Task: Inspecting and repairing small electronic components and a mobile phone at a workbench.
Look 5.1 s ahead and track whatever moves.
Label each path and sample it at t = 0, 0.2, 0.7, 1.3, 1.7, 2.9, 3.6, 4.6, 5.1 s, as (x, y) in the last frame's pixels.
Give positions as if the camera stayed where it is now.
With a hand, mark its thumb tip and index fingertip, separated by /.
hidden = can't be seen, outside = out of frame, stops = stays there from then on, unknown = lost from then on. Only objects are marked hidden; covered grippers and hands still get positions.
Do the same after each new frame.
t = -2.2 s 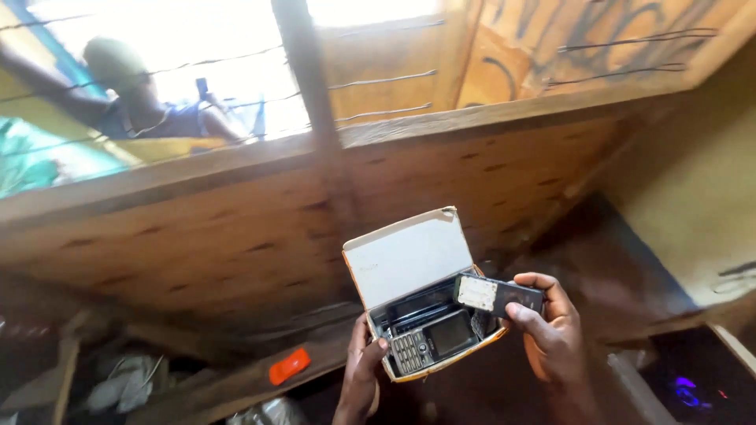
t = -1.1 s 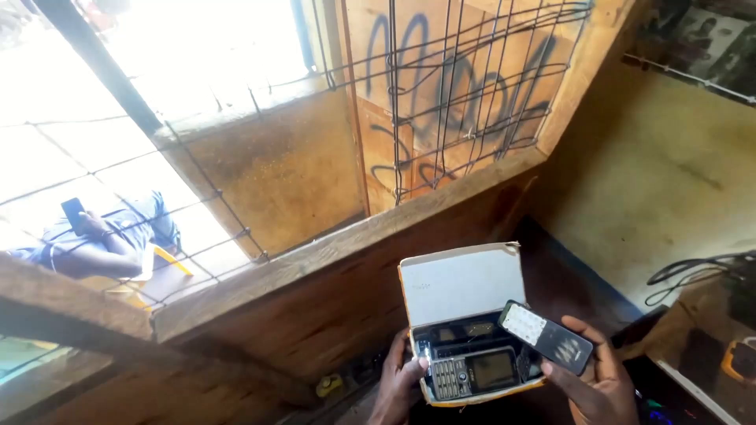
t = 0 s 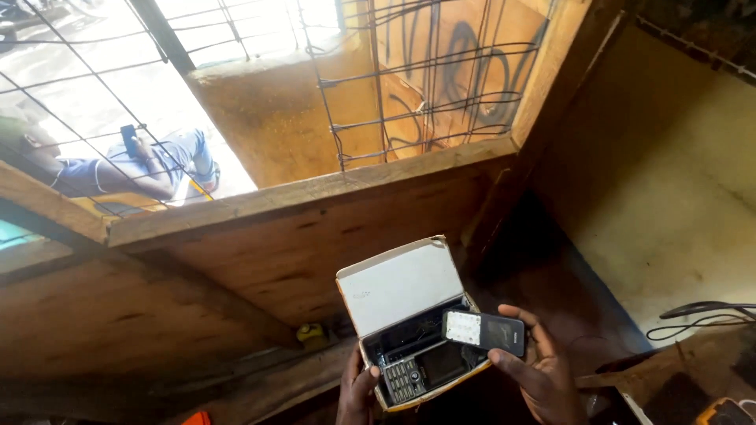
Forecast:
open orange cardboard box of old phones: (411, 326) (423, 342) (497, 345) (608, 282) (593, 234) (693, 288) (706, 286) outside outside
black phone with exposed white keypad: (484, 332) (499, 349) (578, 364) (689, 322) (664, 261) outside outside outside outside
left hand: (378, 366)/(380, 334) (392, 389)/(391, 352) (464, 387)/(460, 351) (561, 304)/(553, 283) (557, 259)/(548, 243) (658, 310)/(633, 292) (665, 310)/(637, 290) outside outside
right hand: (493, 352)/(500, 310) (510, 371)/(513, 325) (592, 392)/(597, 343) (714, 342)/(715, 308) (691, 278)/(684, 246) outside outside outside outside

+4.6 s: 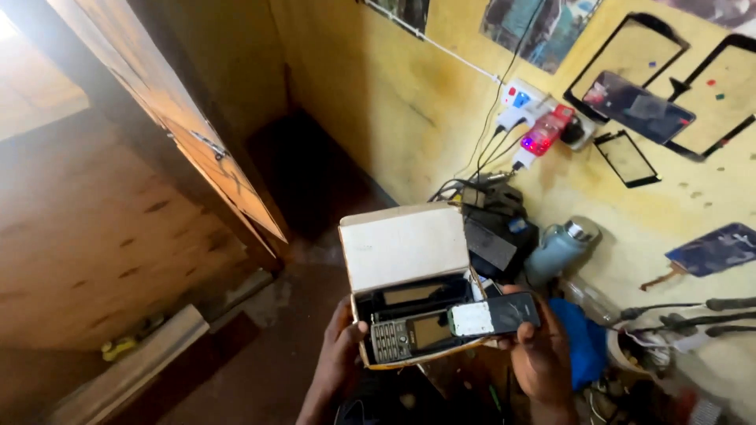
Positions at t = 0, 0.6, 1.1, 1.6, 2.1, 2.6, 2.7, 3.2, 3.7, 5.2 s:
open orange cardboard box of old phones: (413, 288) (360, 296) (261, 354) outside outside outside outside outside (404, 353) (412, 379)
black phone with exposed white keypad: (494, 315) (459, 332) (392, 394) outside outside outside outside outside outside outside
left hand: (364, 321)/(374, 295) (318, 331)/(325, 304) (234, 395)/(242, 363) outside outside outside outside outside (385, 386)/(386, 373) outside
right hand: (524, 325)/(507, 293) (490, 327)/(476, 318) unknown

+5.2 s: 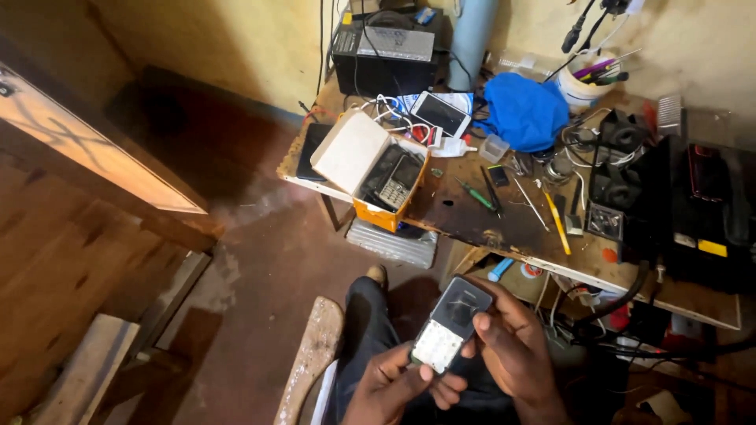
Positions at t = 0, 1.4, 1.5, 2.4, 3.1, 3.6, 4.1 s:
black phone with exposed white keypad: (450, 326) (454, 340) (454, 341) (450, 344) (455, 344) (463, 343) (461, 367)
left hand: (433, 365)/(454, 360) (450, 389)/(475, 378) (449, 389)/(478, 384) (450, 395)/(477, 388) (453, 397)/(480, 389) (461, 394)/(482, 379) (465, 402)/(480, 383)
right hand: (479, 315)/(463, 278) (481, 322)/(459, 289) (481, 324)/(458, 290) (478, 319)/(451, 294) (480, 320)/(453, 296) (491, 321)/(460, 297) (484, 344)/(458, 322)

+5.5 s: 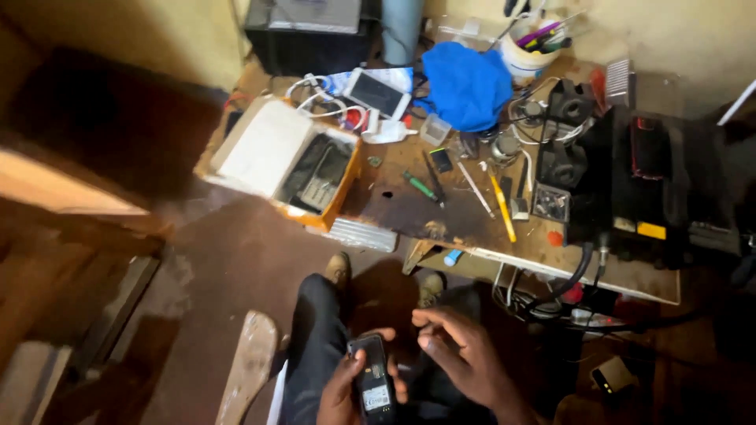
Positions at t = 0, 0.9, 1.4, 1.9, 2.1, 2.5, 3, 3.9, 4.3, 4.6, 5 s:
black phone with exposed white keypad: (373, 378) (415, 209) (421, 201) (415, 201) (417, 201) (415, 202) (414, 199) stops
green-handled screwdriver: hidden hidden hidden hidden (551, 28) (580, 29) (586, 40) (534, 112) (544, 142) hidden hidden
small perforated keypad plate: hidden hidden hidden hidden hidden (528, 37) (477, 164) (477, 164) (477, 164) (475, 173) (501, 136)
left hand: (362, 350)/(390, 331) (406, 186)/(421, 190) (410, 180)/(426, 183) (413, 183)/(425, 189) (416, 185)/(426, 185) (416, 186)/(426, 187) (414, 184)/(426, 190) (413, 184)/(425, 189) (413, 182)/(426, 192) (413, 185)/(423, 188) (413, 181)/(427, 193)
right hand: (425, 335)/(414, 315) (443, 216)/(439, 214) (445, 202)/(441, 209) (546, 98)/(553, 85) (560, 50)/(576, 35) (616, 60)/(623, 50) (618, 75)/(627, 65) (578, 150)/(580, 137) (543, 152)/(545, 135) (484, 182)/(477, 157) (511, 140)/(509, 138)

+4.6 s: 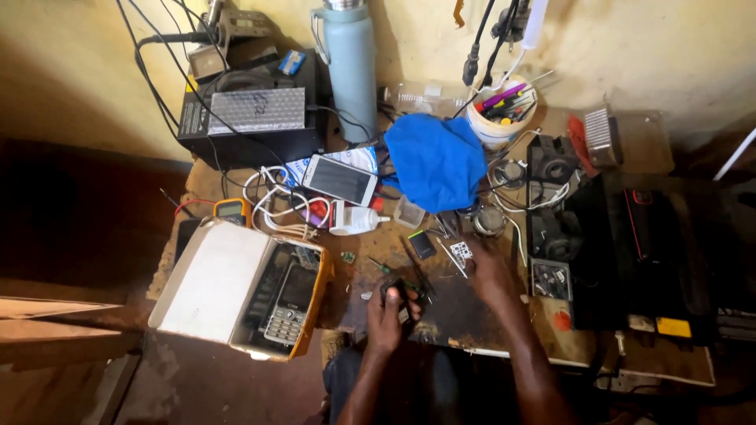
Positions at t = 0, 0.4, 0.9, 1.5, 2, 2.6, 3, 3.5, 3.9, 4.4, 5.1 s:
green-handled screwdriver: hidden hidden hidden (514, 84) (505, 104) stops
small perforated keypad plate: (461, 253) (484, 216) hidden hidden hidden hidden hidden hidden hidden hidden hidden
orange and yellow screwdriver: hidden hidden hidden hidden (510, 126) (523, 113) (537, 99) (556, 187) (531, 234) (617, 124) (477, 136)
white plastic tool cup: (501, 112) (501, 112) (501, 112) (501, 112) (507, 116) (511, 124) (498, 110) stops
right hand: (473, 261)/(461, 233) (495, 219)/(492, 216) (597, 51)/(588, 41) (544, 92)/(536, 89) (519, 125)/(510, 125) (526, 142)/(519, 150) (567, 109)/(567, 102) (616, 197)/(605, 184) (575, 230)/(575, 224) (640, 135)/(647, 131) (547, 111)/(535, 110)

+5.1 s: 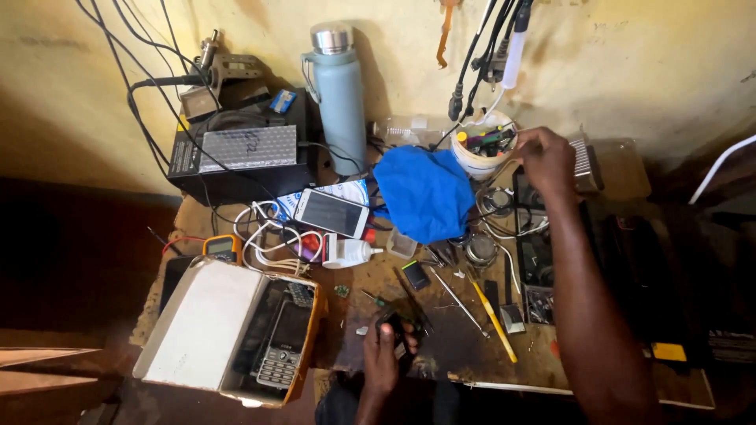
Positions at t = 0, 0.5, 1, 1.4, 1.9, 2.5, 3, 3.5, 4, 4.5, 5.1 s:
small perforated keypad plate: hidden hidden hidden hidden hidden hidden hidden hidden (480, 249) (474, 296) (483, 298)
white plastic tool cup: (484, 146) (486, 158) (487, 175) (487, 176) (486, 180) (491, 171) (491, 156) (483, 148) stops
thin dark-handled screwdriver: hidden hidden hidden hidden hidden hidden hidden (500, 148) (511, 242) (495, 287) (498, 293)
right hand: (527, 145)/(516, 145) (509, 184)/(501, 177) (511, 211)/(502, 201) (510, 213)/(501, 202) (502, 222)/(497, 211) (508, 199)/(507, 204) (500, 173)/(506, 183) (500, 155)/(516, 152) (536, 245)/(531, 237) (523, 288)/(507, 279) (522, 280)/(504, 282)

